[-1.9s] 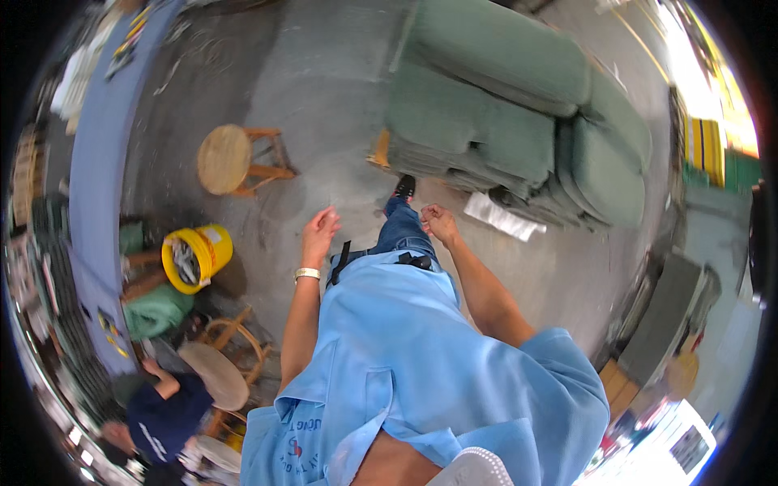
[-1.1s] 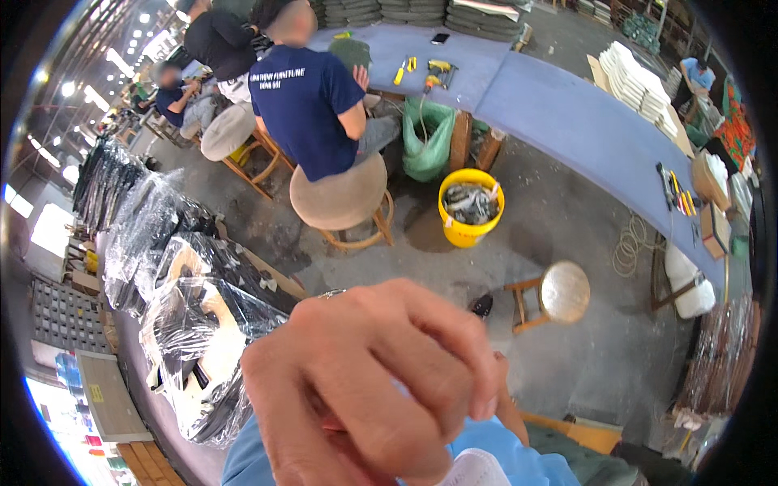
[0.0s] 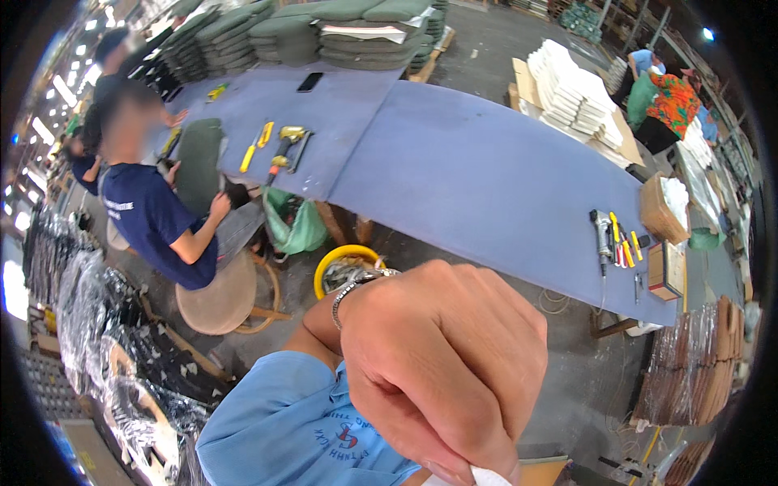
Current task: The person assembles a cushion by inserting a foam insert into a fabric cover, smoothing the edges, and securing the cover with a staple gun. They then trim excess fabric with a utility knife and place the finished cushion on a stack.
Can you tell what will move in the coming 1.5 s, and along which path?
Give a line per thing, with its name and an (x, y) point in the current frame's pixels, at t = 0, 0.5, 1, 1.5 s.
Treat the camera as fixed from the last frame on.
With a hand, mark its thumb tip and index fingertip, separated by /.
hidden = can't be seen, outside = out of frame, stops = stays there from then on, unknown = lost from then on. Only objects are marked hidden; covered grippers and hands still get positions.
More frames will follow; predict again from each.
green fabric-covered cushion: (396, 10) (396, 10) (400, 8) outside
left hand: outside/(503, 471) (479, 89)/(485, 84) (388, 32)/(396, 17) outside
right hand: (456, 367)/(453, 369) (490, 231)/(490, 233) (486, 223)/(488, 228) (482, 219)/(485, 223)

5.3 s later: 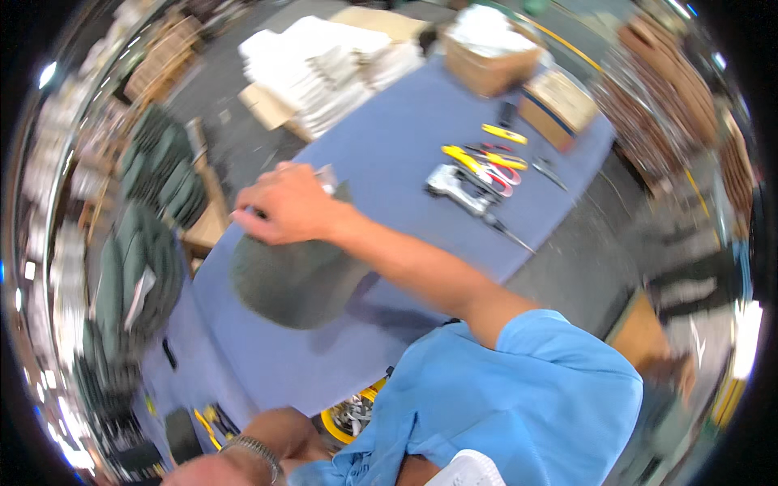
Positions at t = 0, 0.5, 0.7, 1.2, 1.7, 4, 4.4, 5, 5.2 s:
green fabric-covered cushion: (298, 265) (373, 229) (376, 222) (366, 258) (373, 301) (379, 293) (354, 279) (275, 336) (284, 348)
right hand: (237, 220)/(246, 214) (390, 154)/(392, 166) (429, 154)/(426, 169) (424, 188)/(409, 209) (412, 229)/(396, 253) (383, 239)/(375, 225) (360, 232)/(359, 216) (284, 330)/(268, 310) (276, 343)/(266, 330)

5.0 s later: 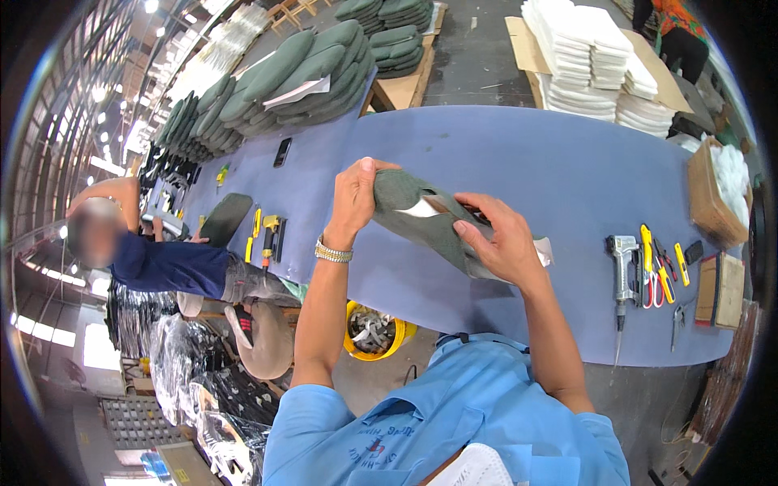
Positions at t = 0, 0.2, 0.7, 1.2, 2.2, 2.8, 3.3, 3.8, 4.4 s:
green fabric-covered cushion: (440, 222) (436, 239) (455, 218) (524, 227) (535, 248) (476, 241) (410, 278) (407, 298) (421, 308)
left hand: (371, 159)/(396, 172) (362, 163)/(394, 180) (399, 114)/(432, 142) (549, 164)/(529, 146) (546, 159)/(515, 169) (451, 175)/(456, 181) (351, 226)/(375, 228) (372, 169)/(409, 178) (432, 281)/(419, 211)
right hand: (457, 228)/(459, 199) (438, 229)/(437, 210) (468, 198)/(471, 198) (572, 191)/(571, 169) (571, 161)/(567, 172) (493, 260)/(512, 223) (453, 283)/(452, 278) (457, 275)/(454, 295) (461, 281)/(453, 285)

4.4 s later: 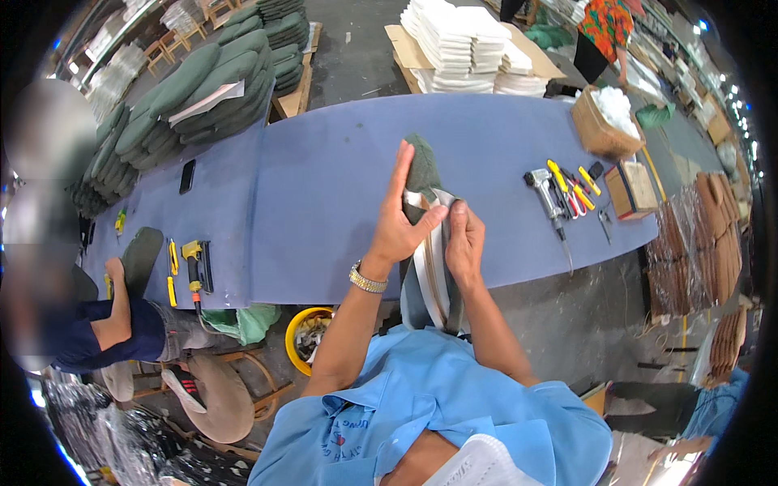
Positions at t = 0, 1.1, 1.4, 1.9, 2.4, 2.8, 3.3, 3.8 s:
green fabric-covered cushion: (428, 243) (448, 214) (463, 213) (481, 183) (475, 167) (461, 187) (450, 184) (444, 185)
left hand: (440, 206)/(411, 149) (465, 128)/(466, 127) (471, 138)/(472, 139) (474, 132)/(477, 139) (461, 128)/(464, 138) (436, 119)/(440, 125) (422, 115)/(421, 117) (411, 117)/(413, 120)
right hand: (458, 203)/(442, 220) (471, 129)/(469, 142) (478, 137)/(473, 148) (481, 130)/(474, 140) (462, 139)/(470, 148) (441, 110)/(430, 114) (421, 106)/(413, 118) (419, 113)/(405, 128)

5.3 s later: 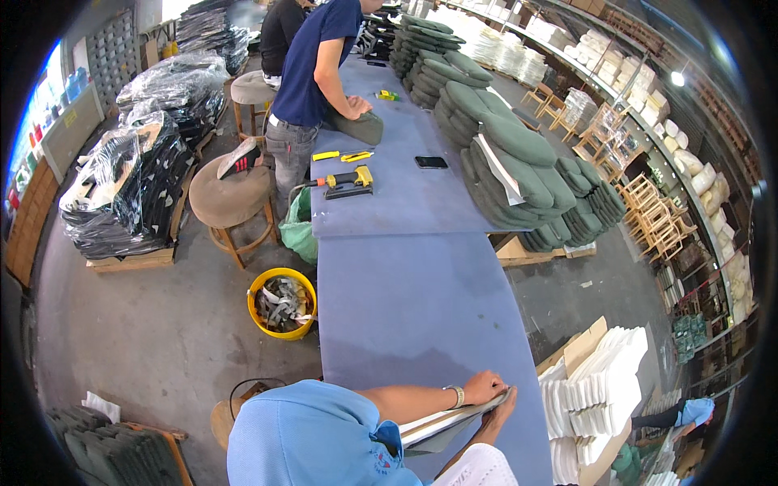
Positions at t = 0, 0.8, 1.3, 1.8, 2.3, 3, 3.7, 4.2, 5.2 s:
green fabric-covered cushion: (447, 423) (425, 432) (437, 416) (449, 419) (457, 422) (461, 426) (462, 423) (467, 420) (450, 432)
silver pneumatic staple gun: outside outside outside outside outside (511, 449) (513, 431) (515, 431) (508, 424)
left hand: (505, 388)/(502, 389) (492, 397)/(493, 399) (521, 376)/(517, 379) (503, 398)/(505, 397) (498, 404)/(507, 398) (497, 409)/(511, 403) (491, 409)/(510, 403) (492, 418)/(514, 409) (509, 402)/(496, 420)
right hand: (515, 388)/(504, 385) (496, 403)/(499, 397) (492, 393)/(499, 392) (477, 409)/(488, 409) outside (495, 453)/(516, 437) (499, 440)/(519, 415) (502, 440)/(518, 417) (494, 434)/(516, 407)

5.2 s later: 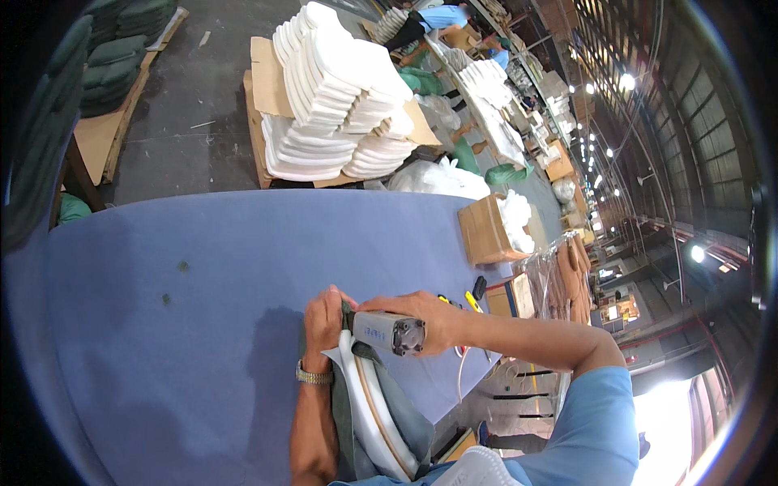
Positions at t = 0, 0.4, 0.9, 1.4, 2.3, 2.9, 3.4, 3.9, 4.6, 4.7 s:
green fabric-covered cushion: (374, 401) (368, 404) (335, 405) (339, 398) (423, 461) (467, 470) (435, 456) (434, 467) (411, 399) (358, 464)
silver pneumatic staple gun: (389, 332) (383, 327) (392, 337) (404, 367) (405, 375) stops
left hand: (330, 287)/(351, 307) (326, 282)/(345, 304) (314, 272)/(310, 287) (312, 289)/(289, 259) (443, 446)/(418, 424) outside outside (643, 485)/(643, 485) outside/(650, 485) outside/(656, 476)
right hand: (397, 352)/(361, 309) (392, 343)/(359, 308) (386, 349)/(374, 315) (391, 382)/(392, 361) (435, 437)/(433, 392) (485, 452)/(445, 431) (499, 377)/(459, 390) (481, 418)/(445, 417) (468, 349)/(415, 379) (463, 368)/(407, 398)

